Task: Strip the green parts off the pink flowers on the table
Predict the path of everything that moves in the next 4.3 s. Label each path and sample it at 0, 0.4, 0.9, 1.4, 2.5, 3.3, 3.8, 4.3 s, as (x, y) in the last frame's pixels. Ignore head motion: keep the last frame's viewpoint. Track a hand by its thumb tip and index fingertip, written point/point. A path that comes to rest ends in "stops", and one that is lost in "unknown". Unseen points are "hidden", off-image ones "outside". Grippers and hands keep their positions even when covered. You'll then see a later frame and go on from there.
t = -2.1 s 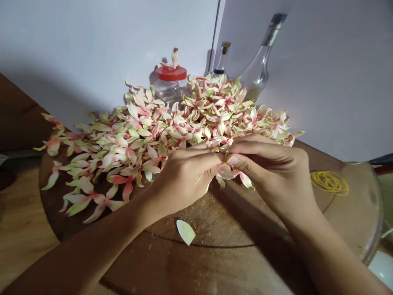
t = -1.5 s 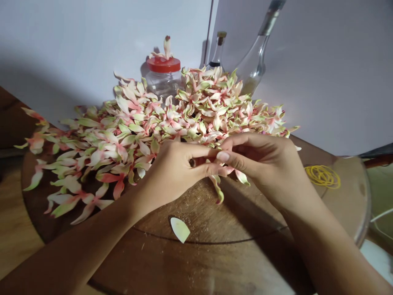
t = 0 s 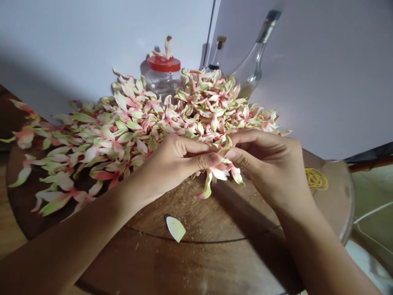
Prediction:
pink and green flower cluster: (219, 166) (220, 164) (220, 165) (221, 162) (211, 154) (180, 134) (153, 130) (175, 236)
thin pale pink and green flower layer: hidden hidden hidden hidden hidden (236, 135) hidden (211, 234)
left hand: (229, 161)/(227, 167) (228, 158)/(228, 160) (226, 158)/(228, 157) (231, 156)/(231, 160) (214, 149)/(216, 144) (179, 118)/(177, 131) (157, 119)/(154, 124) (177, 237)/(176, 224)
right hand: (221, 154)/(222, 149) (221, 158)/(223, 147) (222, 158)/(222, 143) (222, 154)/(232, 137) (222, 149)/(215, 148) (245, 143)/(244, 145) unknown

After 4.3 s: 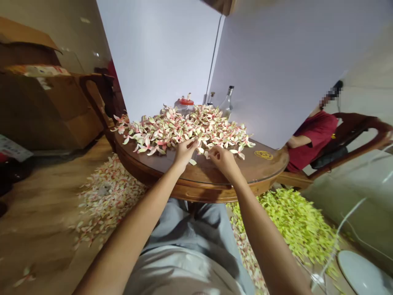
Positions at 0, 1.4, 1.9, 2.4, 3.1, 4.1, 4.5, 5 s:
pink and green flower cluster: (197, 146) (206, 158) (190, 153) (196, 155) (207, 160) (209, 162) (208, 162) (208, 158)
left hand: (199, 139)/(197, 146) (209, 155)/(209, 155) (191, 143)/(192, 145) unknown
right hand: (210, 156)/(210, 156) (209, 154)/(208, 155) (217, 150)/(215, 155) (228, 148)/(224, 152) (210, 156)/(211, 157) stops

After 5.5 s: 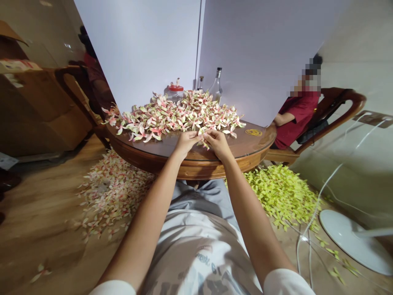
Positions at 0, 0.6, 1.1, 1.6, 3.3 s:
pink and green flower cluster: (203, 137) (203, 136) (201, 136) (201, 137) (189, 134)
left hand: (206, 136)/(204, 135) (205, 135)/(204, 135) (203, 136)/(202, 135) (203, 136)/(201, 131) (195, 130)/(193, 129)
right hand: (203, 134)/(204, 137) (203, 133)/(203, 138) (201, 135)/(202, 139) (201, 135)/(202, 140) (214, 127)/(213, 127)

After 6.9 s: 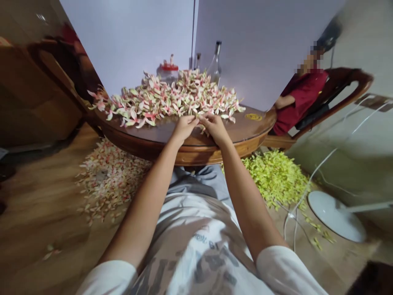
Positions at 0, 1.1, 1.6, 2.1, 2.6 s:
pink and green flower cluster: (200, 122) (198, 124) (182, 124) (174, 123) (179, 124)
left hand: (202, 119)/(199, 126) (194, 120)/(194, 125) (182, 114)/(182, 117) (169, 111)/(172, 113) (174, 110)/(176, 111)
right hand: (198, 119)/(198, 123) (199, 119)/(200, 125) (211, 110)/(208, 116) (234, 110)/(224, 115) (194, 130)/(192, 120)

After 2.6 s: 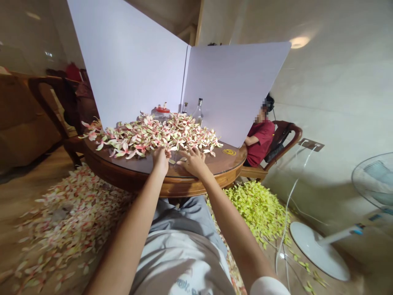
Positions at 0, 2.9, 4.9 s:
small bunch of pale pink flowers: (188, 157) (208, 156) (208, 156)
left hand: (164, 143)/(165, 143) (169, 143)/(171, 145) (173, 144)/(174, 145)
right hand: (180, 160)/(179, 152) (198, 138)/(196, 135) unknown

